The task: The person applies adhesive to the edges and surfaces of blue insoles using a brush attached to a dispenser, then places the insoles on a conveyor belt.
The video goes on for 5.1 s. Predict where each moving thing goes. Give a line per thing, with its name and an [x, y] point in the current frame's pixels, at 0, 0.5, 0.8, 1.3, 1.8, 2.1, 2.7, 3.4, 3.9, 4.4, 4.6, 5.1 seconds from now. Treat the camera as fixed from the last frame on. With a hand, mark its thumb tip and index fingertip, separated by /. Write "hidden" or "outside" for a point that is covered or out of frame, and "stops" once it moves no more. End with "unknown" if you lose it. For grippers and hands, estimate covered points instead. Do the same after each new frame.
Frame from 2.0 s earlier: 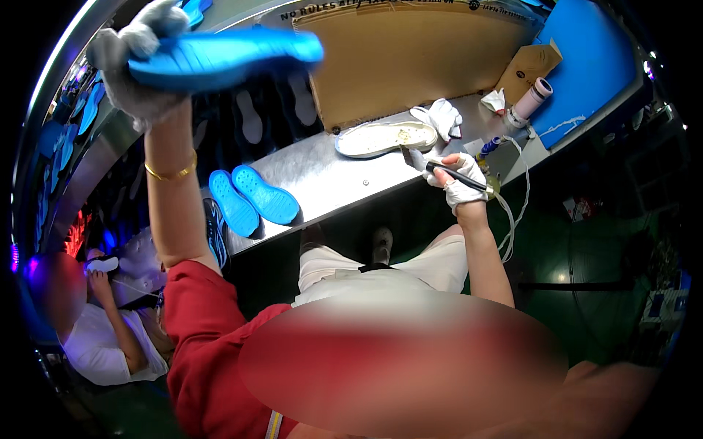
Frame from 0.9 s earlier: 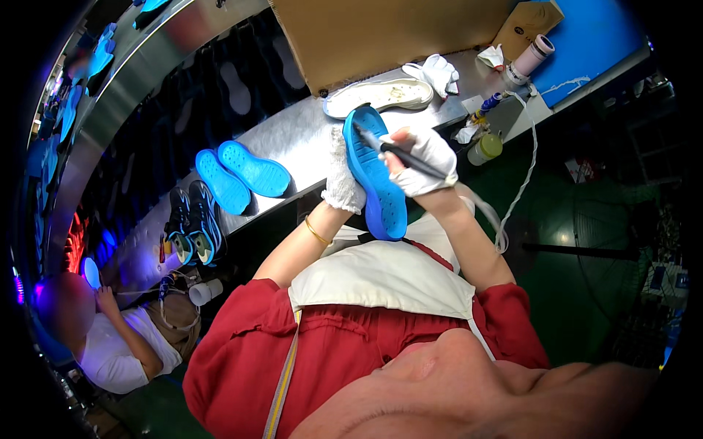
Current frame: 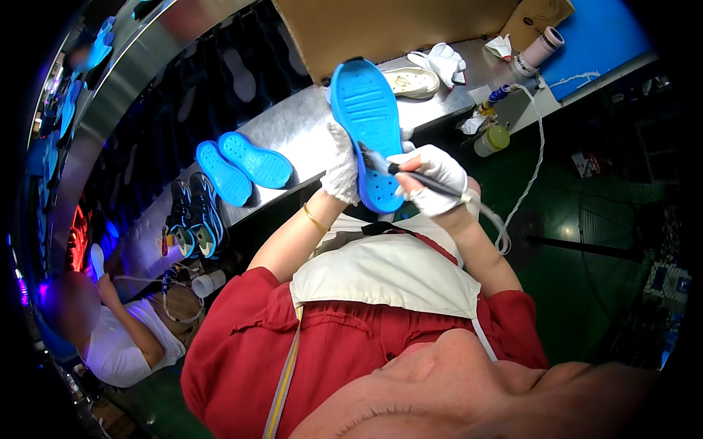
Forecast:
blue shoe sole: [368, 134] [333, 95] [332, 86] [401, 99] [385, 110] [378, 110] [378, 146] [375, 136] [363, 120] [373, 89] [367, 84] [369, 78]
black-handled glue brush with hose: [413, 176] [424, 154] [417, 159] [428, 158] [423, 151] [433, 140] [453, 135] [418, 167] [413, 178] [429, 160] [408, 177] [416, 164]
left hand: [322, 122]/[393, 119] [278, 104]/[361, 64] [268, 99]/[369, 57] [369, 80]/[403, 86] [393, 72]/[396, 79] [380, 67]/[392, 88] [358, 123]/[395, 122] [338, 108]/[385, 102] [317, 95]/[372, 85] [325, 101]/[378, 84] [314, 97]/[372, 76] [314, 80]/[374, 68]
right hand: [400, 178]/[405, 170] [412, 159]/[415, 151] [411, 162]/[416, 152] [415, 173]/[419, 164] [412, 158]/[414, 154] [424, 151]/[425, 147] [436, 132]/[445, 123] [402, 168]/[404, 153] [401, 179]/[403, 166] [411, 163]/[416, 159] [397, 174]/[402, 166] [403, 170]/[408, 162]

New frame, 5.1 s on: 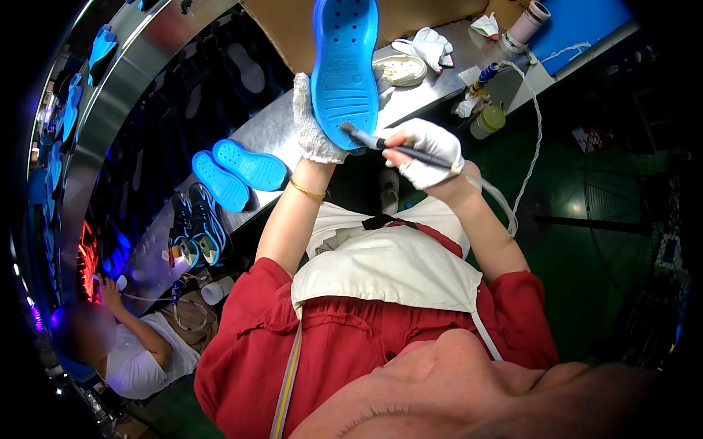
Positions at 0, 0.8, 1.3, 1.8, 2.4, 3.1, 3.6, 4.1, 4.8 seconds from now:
blue shoe sole: [345, 70] [381, 82] [395, 108] [397, 107] [368, 113] [364, 108] [348, 108] [364, 149] [364, 141]
black-handled glue brush with hose: [400, 149] [407, 156] [424, 136] [422, 123] [419, 157] [428, 151] [398, 155] [401, 72] [424, 53]
left hand: [291, 80]/[349, 60] [335, 60]/[386, 74] [373, 73]/[387, 80] [360, 83]/[396, 91] [331, 98]/[372, 100] [332, 103]/[369, 99] [310, 104]/[360, 98] [330, 123]/[391, 127] [326, 125]/[390, 128]
right hand: [388, 156]/[392, 148] [395, 171]/[396, 163] [410, 154]/[409, 148] [414, 129]/[412, 122] [408, 158]/[404, 153] [424, 146]/[415, 141] [393, 164]/[388, 152] [418, 69]/[414, 55] [445, 59]/[438, 50]

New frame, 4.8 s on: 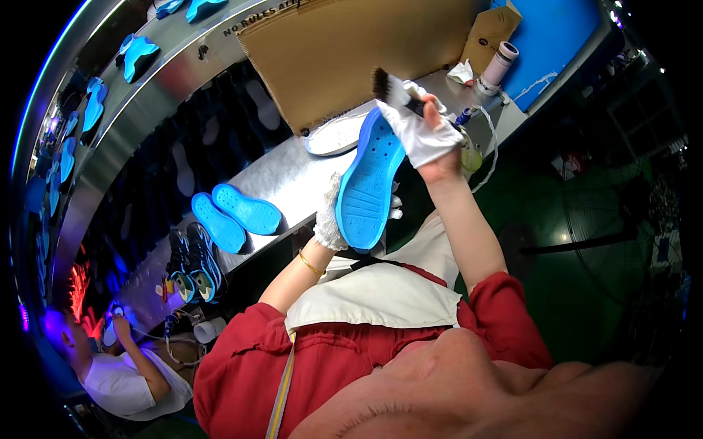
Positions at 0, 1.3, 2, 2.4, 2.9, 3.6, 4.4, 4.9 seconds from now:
blue shoe sole: [370, 179] hidden outside outside hidden hidden hidden hidden
blue shoe sole: [205, 8] [205, 8] [172, 18] [239, 169] [340, 228] [341, 211] [335, 175] [303, 149]
black-handled glue brush with hose: [415, 105] [445, 141] [402, 183] [408, 189] [397, 187] [371, 213] [377, 220] [387, 193]
left hand: [330, 170]/[385, 172] outside [167, 31]/[156, 31] [150, 85]/[152, 134] [297, 180]/[348, 177] [295, 173]/[337, 165] [294, 174]/[361, 158] [256, 162]/[331, 122]
right hand: [432, 109]/[426, 102] [445, 141]/[447, 134] [394, 185]/[400, 175] [395, 190]/[403, 180] [375, 189]/[380, 186] [353, 218]/[358, 201] [367, 221]/[372, 215] [386, 192]/[384, 184]

